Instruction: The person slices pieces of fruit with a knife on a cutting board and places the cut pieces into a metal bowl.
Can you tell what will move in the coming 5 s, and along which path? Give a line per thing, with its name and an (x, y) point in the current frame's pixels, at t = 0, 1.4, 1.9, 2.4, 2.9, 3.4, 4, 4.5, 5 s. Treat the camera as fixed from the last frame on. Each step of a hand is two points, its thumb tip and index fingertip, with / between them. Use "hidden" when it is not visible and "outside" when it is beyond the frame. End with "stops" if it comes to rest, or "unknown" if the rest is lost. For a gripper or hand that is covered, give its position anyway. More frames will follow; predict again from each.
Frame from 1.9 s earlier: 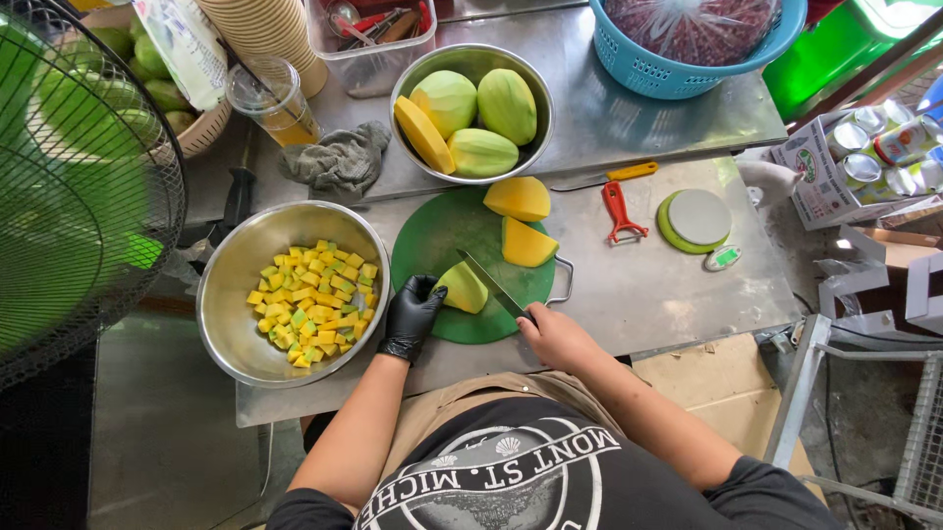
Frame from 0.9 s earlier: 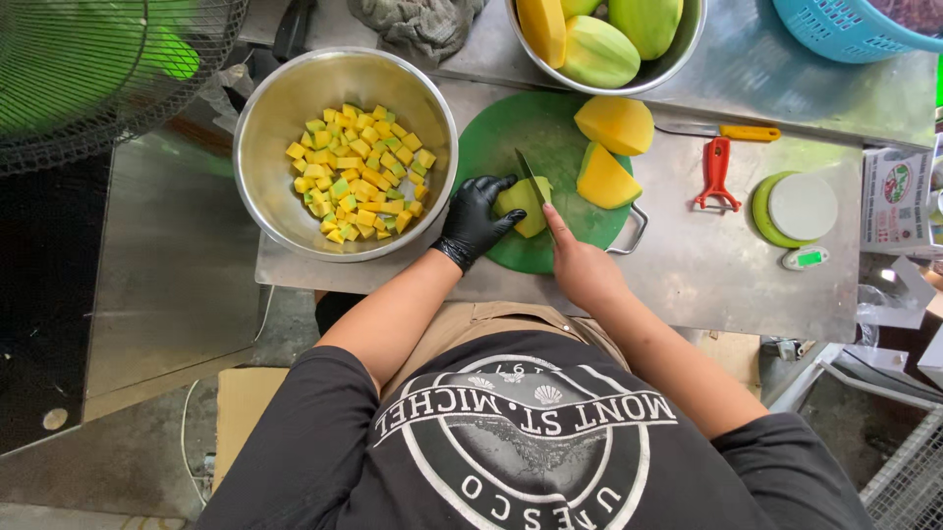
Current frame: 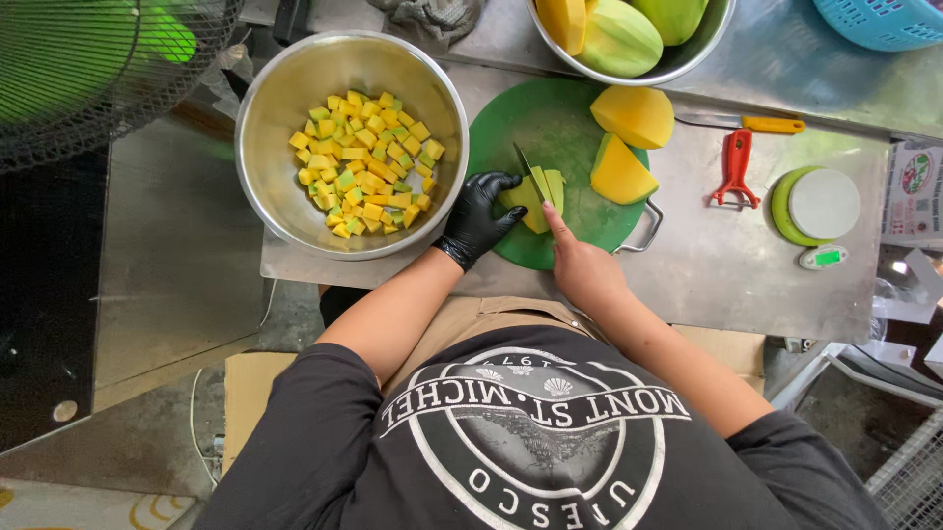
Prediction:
kitchen knife with black handle: (536, 185) (541, 195) (605, 201) (589, 208) (580, 204) (558, 208) (556, 208) (555, 207) (587, 177)
green-sided peeled mango piece: (533, 199) (531, 201) (547, 200) (521, 202) (532, 195) (529, 202) (524, 204) (524, 197) (524, 177)
left hand: (519, 208)/(514, 179) (508, 220)/(501, 196) (556, 206)/(554, 177) (535, 233)/(497, 165) (534, 225)/(525, 164) (526, 226)/(520, 171) (522, 226)/(515, 171) (523, 220)/(516, 166) (527, 206)/(503, 145)
right hand: (557, 252)/(550, 203) (558, 264)/(560, 212) (602, 264)/(625, 210) (596, 261)/(602, 211) (585, 254)/(593, 205) (570, 267)/(570, 213) (570, 264)/(568, 211) (567, 261)/(565, 209) (593, 235)/(600, 183)

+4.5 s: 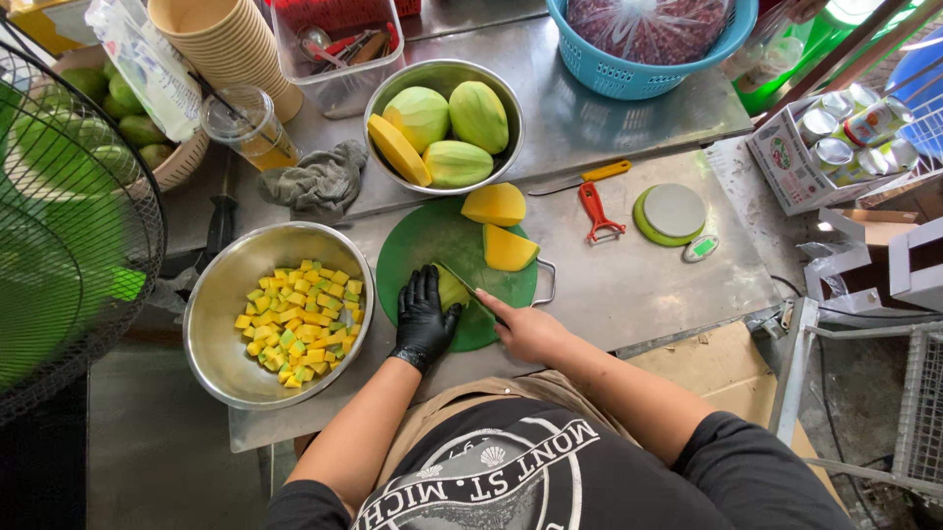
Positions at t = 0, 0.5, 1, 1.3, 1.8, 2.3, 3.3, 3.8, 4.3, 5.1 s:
kitchen knife with black handle: (469, 290) (483, 258) (463, 278) (459, 277) (441, 259) (439, 266) (435, 264) (431, 277) (466, 276) (500, 269)
green-sided peeled mango piece: (449, 290) (442, 275) (447, 277) (449, 284) (443, 278) (443, 277) (443, 279) (450, 269) (455, 260) (448, 267)
left hand: (457, 309)/(432, 269) (455, 297)/(414, 258) (454, 292)/(430, 263) (451, 295)/(433, 269) (451, 294)/(424, 265) (447, 297)/(429, 272) (443, 302)/(426, 282) (439, 302)/(428, 293) (487, 319)/(478, 274) (477, 306)/(415, 245)
right hand: (497, 330)/(478, 289) (508, 300)/(495, 259) (499, 311)/(477, 274) (496, 305)/(467, 270) (481, 296)/(457, 260) (480, 310)/(455, 274) (474, 299)/(450, 262) (468, 308)/(445, 271) (504, 305)/(499, 268) (521, 305)/(512, 268)

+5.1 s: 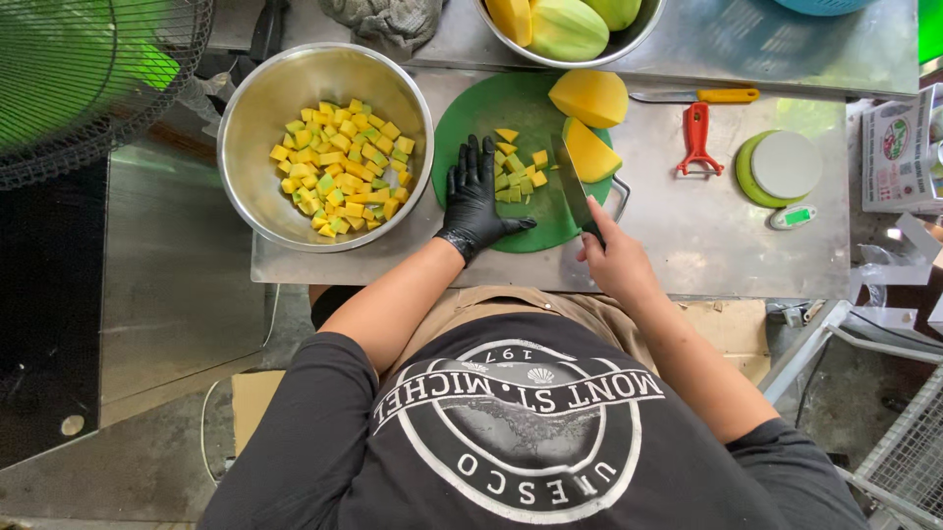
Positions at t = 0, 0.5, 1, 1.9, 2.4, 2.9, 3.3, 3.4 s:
kitchen knife with black handle: (575, 191) (543, 212) (432, 189) (566, 218) (557, 232) (493, 188) (452, 183) (503, 183)
green-sided peeled mango piece: (514, 174) (530, 150) (397, 121) hidden hidden hidden hidden hidden
left hand: (533, 225)/(484, 137) (543, 156)/(532, 124) (412, 122)/(392, 92) (503, 160)/(493, 127) (504, 212)/(512, 190) (471, 218)/(466, 200) (477, 239)/(478, 223) (488, 235)/(492, 218)
right hand: (586, 237)/(589, 195) (541, 219)/(542, 184) (440, 211)/(434, 164) (586, 246)/(583, 216) (587, 263)/(578, 231) (535, 233)/(518, 192) (496, 240)/(483, 195) (528, 240)/(532, 188)

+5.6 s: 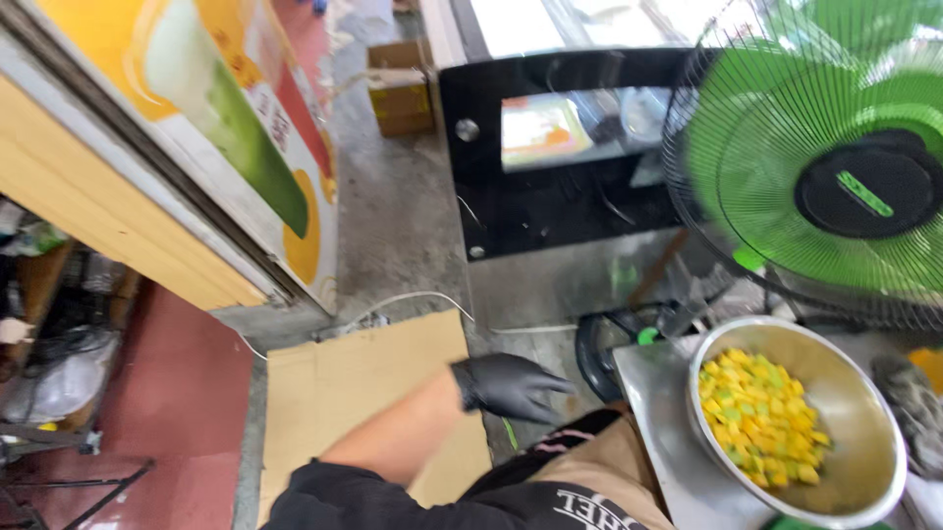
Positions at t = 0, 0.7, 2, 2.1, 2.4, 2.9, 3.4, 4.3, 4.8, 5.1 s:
kitchen knife with black handle: hidden (593, 404) outside outside outside outside outside outside outside outside
yellow mango wedge: outside outside outside outside (812, 518) outside outside outside outside outside
left hand: (551, 417)/(568, 380) (541, 443)/(510, 433) outside/(792, 520) outside outside outside outside outside outside outside

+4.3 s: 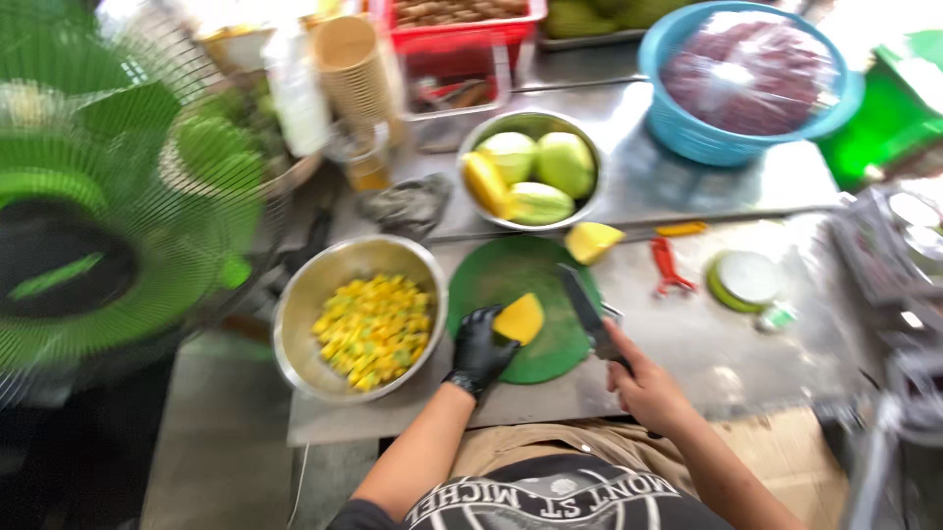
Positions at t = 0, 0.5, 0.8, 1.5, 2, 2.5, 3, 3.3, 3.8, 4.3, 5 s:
kitchen knife with black handle: (591, 319) (573, 318) (555, 313) (516, 315) (512, 317) (503, 322) (549, 308) (571, 320) (594, 342) (561, 339) (559, 325)
yellow mango wedge: (519, 318) (515, 315) (510, 320) (503, 316) (499, 312) (496, 314) (482, 315) (511, 310) (520, 333) (496, 331) (515, 324)
left hand: (518, 342)/(501, 305) (517, 345)/(500, 295) (508, 347)/(493, 303) (505, 341)/(494, 303) (492, 330)/(492, 306) (493, 333)/(481, 313) (516, 334)/(470, 300) (525, 330)/(498, 301) (498, 357)/(509, 324) (523, 349)/(488, 294) (515, 350)/(490, 304)
right hand: (615, 370)/(612, 320) (594, 363)/(587, 317) (589, 358)/(579, 315) (559, 360)/(537, 321) (558, 356)/(537, 318) (551, 362)/(530, 323) (574, 357)/(575, 311) (585, 374)/(588, 329) (600, 392)/(601, 346) (578, 375)/(586, 327) (569, 367)/(568, 320)

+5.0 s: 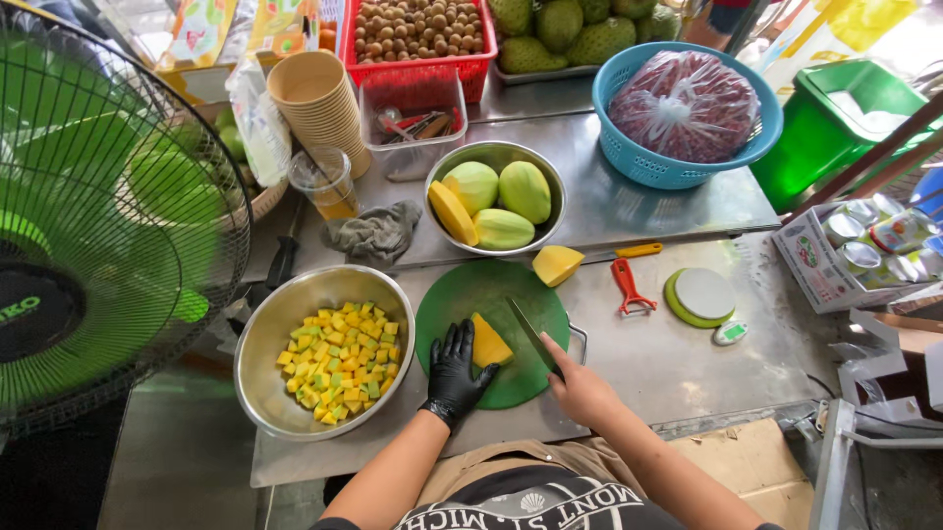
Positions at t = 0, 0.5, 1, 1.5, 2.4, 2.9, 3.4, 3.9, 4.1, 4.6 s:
kitchen knife with black handle: (535, 339) (541, 345) (526, 332) (530, 334) (569, 315) stops
yellow mango wedge: (488, 343) (513, 341) (532, 335) (554, 337) stops
left hand: (495, 366)/(468, 321) (494, 370)/(469, 324) (494, 372)/(470, 327) (487, 389)/(462, 338) (409, 421)/(431, 392) (435, 404)/(457, 382) (453, 425)/(479, 406) (452, 430)/(476, 402) (465, 453)/(485, 414) (472, 455)/(483, 410)
right hand: (549, 379)/(545, 332) (547, 382)/(548, 336) (542, 377)/(535, 331) (569, 375)/(556, 341) outside outside outside/(609, 529) (712, 119)/(725, 69) (696, 87)/(709, 44) (582, 358)/(548, 316)

